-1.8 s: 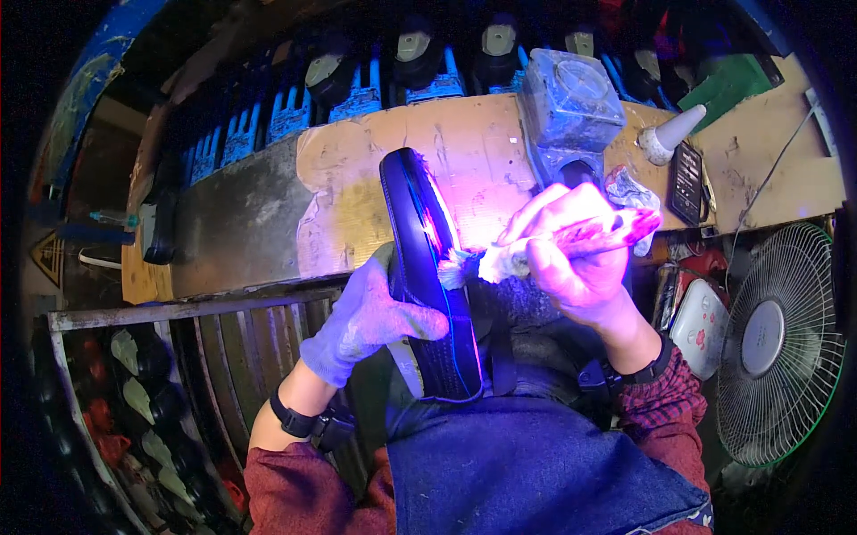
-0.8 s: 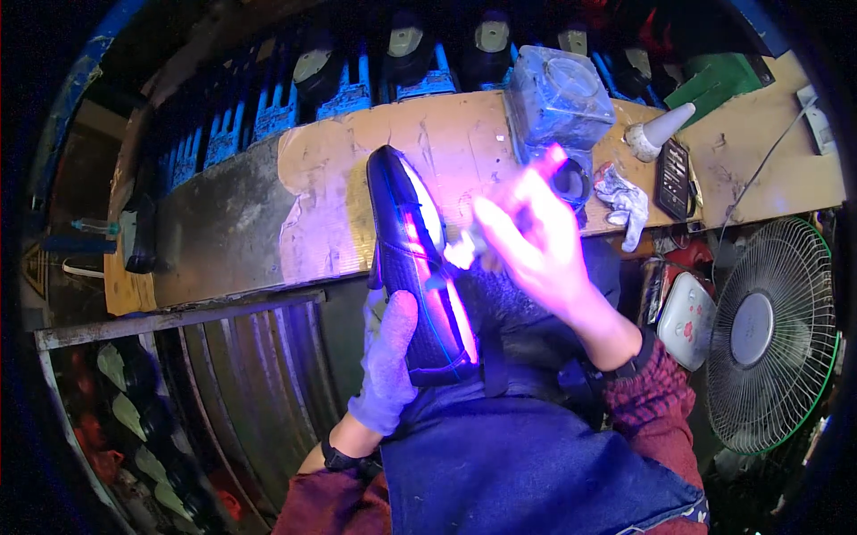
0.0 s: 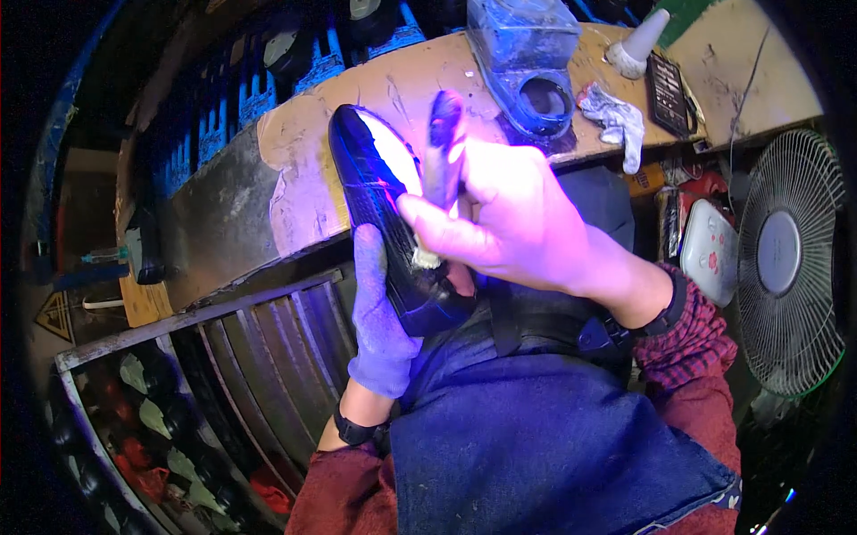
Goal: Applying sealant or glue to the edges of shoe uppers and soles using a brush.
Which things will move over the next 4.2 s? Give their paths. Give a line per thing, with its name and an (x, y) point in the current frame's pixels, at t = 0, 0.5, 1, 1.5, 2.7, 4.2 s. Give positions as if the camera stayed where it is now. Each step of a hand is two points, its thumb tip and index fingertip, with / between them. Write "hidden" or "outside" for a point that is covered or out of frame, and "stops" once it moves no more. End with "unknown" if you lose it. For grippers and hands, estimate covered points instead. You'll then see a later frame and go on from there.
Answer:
glue brush with wrapped handle: (439, 185) (274, 364) (374, 97) (545, 75) (560, 112) (485, 110)
black slip-on shoe on a last: (395, 221) (355, 224) (309, 228) (176, 149) (228, 65) (228, 65)
black slip-on shoe on a last: (145, 245) (145, 245) (145, 245) (145, 245) (179, 205) (391, 269)
left hand: (358, 234)/(434, 212) (355, 288)/(336, 229) (353, 234)/(345, 230) (205, 137)/(220, 131) (183, 214)/(165, 233) (425, 310)/(370, 251)
right hand: (409, 225)/(439, 221) (345, 371)/(323, 295) (372, 130)/(356, 105) (555, 81)/(550, 61) (540, 112)/(538, 103) (491, 84)/(489, 90)

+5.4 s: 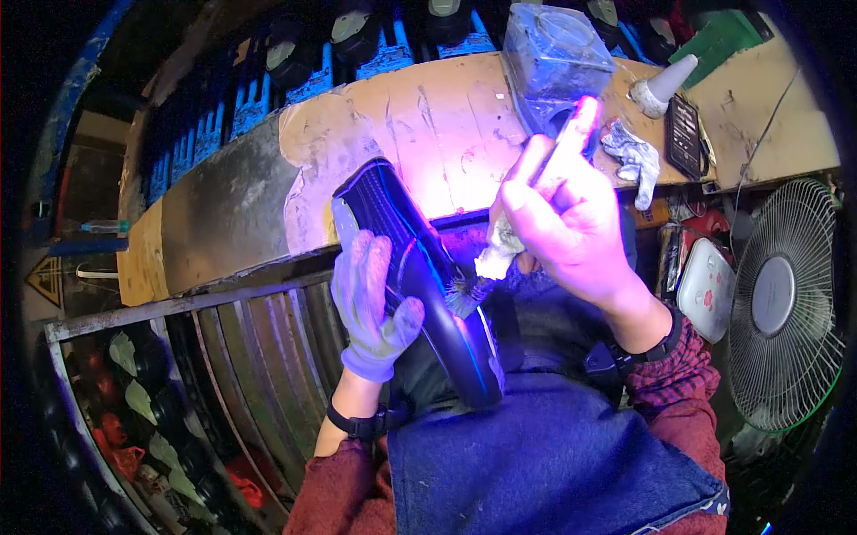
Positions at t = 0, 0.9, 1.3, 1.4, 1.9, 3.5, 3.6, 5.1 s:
glue brush with wrapped handle: (529, 207) (698, 392) (584, 45) (555, 78) (539, 191) (490, 199) (489, 208) (622, 109)
black slip-on shoe on a last: (418, 281) (390, 236) (422, 258) (423, 255) (419, 241) (429, 236) (428, 240) (203, 96)
left hand: (427, 304)/(382, 241) (419, 292)/(346, 166) (454, 341)/(426, 224) (453, 337)/(425, 226) (414, 261)/(435, 234) (394, 243)/(466, 229) (389, 242)/(460, 224) (245, 83)/(222, 100)
right hand: (500, 196)/(511, 204) (620, 415)/(679, 327) (553, 33)/(569, 41) (517, 79)/(533, 77) (524, 199)/(530, 197) (462, 225)/(488, 220) (459, 239)/(485, 230) (640, 126)/(642, 115)

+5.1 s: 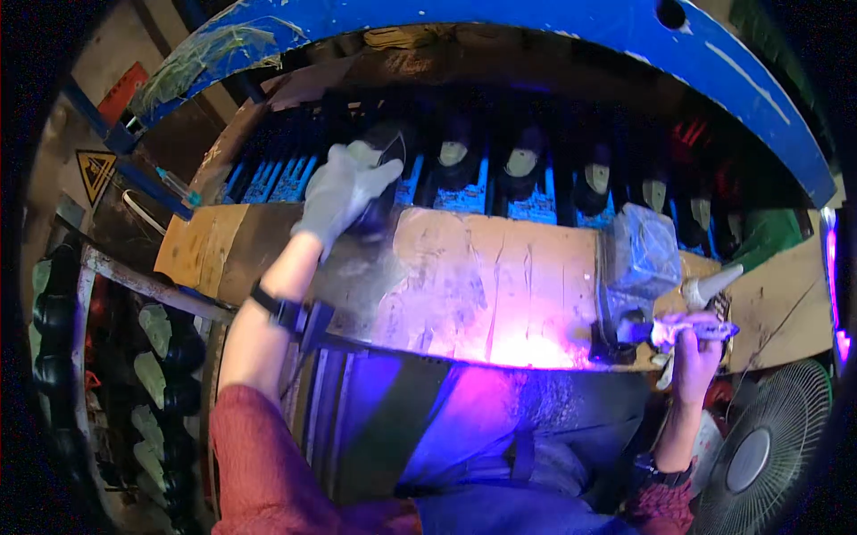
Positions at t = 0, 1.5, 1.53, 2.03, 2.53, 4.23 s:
glue brush with wrapped handle: (676, 329) (652, 310) stops
bunch of four black shoes: (163, 399) (163, 399) (163, 399) (163, 399) (177, 390) (303, 245)
left hand: (397, 170)/(364, 167) (216, 463)/(185, 457) (193, 472)/(168, 470) (154, 452)/(145, 464) (154, 453)/(153, 437) (246, 215)/(241, 236)
right hand: (682, 329)/(686, 320) (580, 350)/(570, 348) (552, 355)/(543, 353) (161, 324)/(166, 300) (168, 288)/(195, 287) (400, 262)/(375, 258)

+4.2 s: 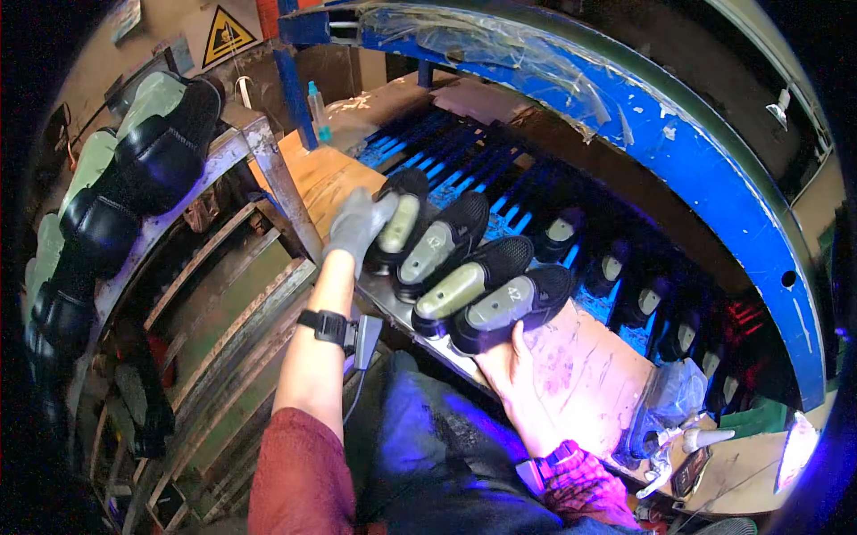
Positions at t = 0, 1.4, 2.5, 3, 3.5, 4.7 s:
bunch of four black shoes: (455, 265) (419, 286) stops
bunch of four black shoes: (100, 214) (100, 214) (100, 214) (117, 206) (103, 201) (444, 237)
black slip-on shoe on a last: hidden (140, 441) (549, 344) stops
black slip-on shoe on a last: hidden (173, 384) (594, 367) stops
left hand: (396, 196)/(370, 208) (181, 479)/(140, 449) (219, 451)/(148, 401) unknown
right hand: (521, 322)/(493, 304) (201, 419)/(196, 352) (526, 354)/(522, 311) (227, 40)/(225, 89) (173, 98)/(174, 75) (541, 292)/(517, 270)

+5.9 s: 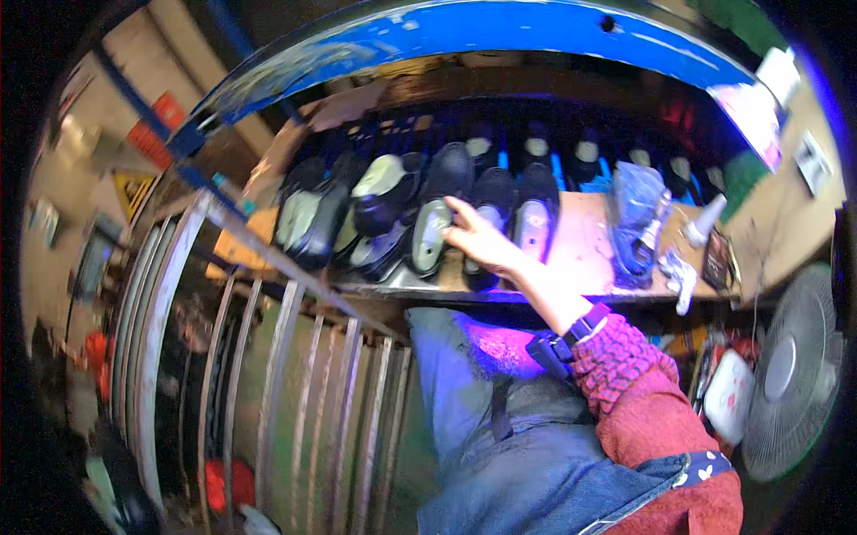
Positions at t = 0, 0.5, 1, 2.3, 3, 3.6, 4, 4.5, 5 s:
black slip-on shoe on a last: (534, 214) (534, 214) (534, 214) (534, 214) (534, 214) (534, 214) (534, 214) (534, 214) (570, 218)
stained white glove rag: (679, 278) (679, 278) (679, 278) (679, 278) (679, 278) (580, 261) (594, 316) (672, 271) (678, 268)
left hand: (248, 506)/(254, 518) (268, 527)/(252, 521) (347, 443)/(328, 435) (537, 310)/(528, 307) (524, 313)/(516, 310) (542, 326)/(526, 325) (536, 323)/(522, 316) (586, 240)/(568, 195) (572, 250)/(567, 189)
right hand: (445, 234)/(448, 199) (445, 235)/(452, 200) (536, 339)/(520, 323) (696, 353)/(700, 353) (661, 332)/(667, 314) (596, 281)/(591, 262) (612, 328)/(602, 312) (674, 271)/(681, 252) (639, 225)/(655, 229)

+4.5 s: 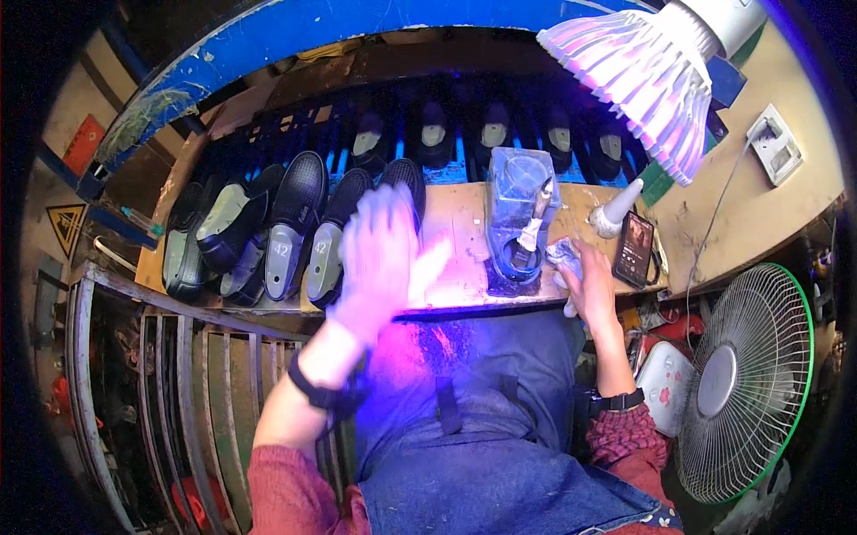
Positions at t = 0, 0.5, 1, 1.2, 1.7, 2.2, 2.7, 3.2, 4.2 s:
glue brush with wrapped handle: (534, 221) (531, 207) (540, 236) (542, 243) (444, 227) (417, 203) (441, 267) (484, 328) (474, 248)
black slip-on shoe on a last: (403, 187) (426, 216) (399, 200) (373, 256) (400, 329) (394, 327) (397, 331) (405, 328) (411, 319)
left hand: (433, 246)/(404, 197) (431, 252)/(423, 181) (420, 236)/(376, 148) (396, 265)/(345, 202) (393, 343)/(387, 306) (396, 357)/(389, 317) (395, 345)/(387, 307) (387, 305)/(388, 298) (411, 388)/(429, 308)
right hand: (568, 264)/(578, 241) (515, 215)/(540, 217) (531, 238)/(547, 234) (535, 248)/(546, 237) (455, 222)/(460, 228) (419, 198)/(429, 209) (443, 260)/(452, 264) (465, 325)/(482, 327) (474, 245)/(483, 249)

